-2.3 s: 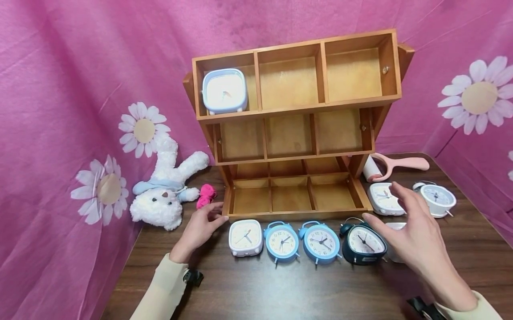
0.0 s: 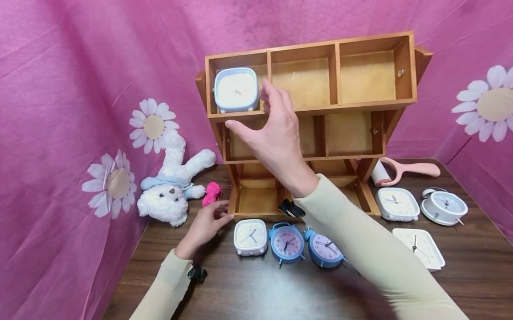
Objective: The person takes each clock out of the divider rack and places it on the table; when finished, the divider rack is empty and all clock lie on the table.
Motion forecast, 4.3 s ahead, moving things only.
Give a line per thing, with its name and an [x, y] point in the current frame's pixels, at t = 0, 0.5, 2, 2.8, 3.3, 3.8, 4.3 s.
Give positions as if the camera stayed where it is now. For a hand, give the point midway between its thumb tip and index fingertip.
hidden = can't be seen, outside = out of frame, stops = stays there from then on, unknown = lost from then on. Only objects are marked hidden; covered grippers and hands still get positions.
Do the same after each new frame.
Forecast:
lavender-blue rounded square alarm clock: [236, 90] [235, 89] [234, 86] [233, 82] [244, 81] [262, 93] [294, 110]
right hand: [248, 100] [241, 87] [236, 83] [238, 80] [247, 79] [266, 92] [298, 108]

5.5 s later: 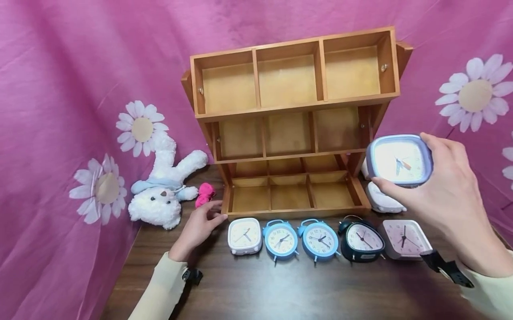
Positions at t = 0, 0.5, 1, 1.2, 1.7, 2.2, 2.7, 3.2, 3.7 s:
lavender-blue rounded square alarm clock: [398, 161] [440, 193] [462, 222] [462, 230] [464, 239] stops
right hand: [410, 160] [453, 190] [473, 218] [473, 228] [475, 235] [473, 235] [481, 235] [485, 234] [486, 227]

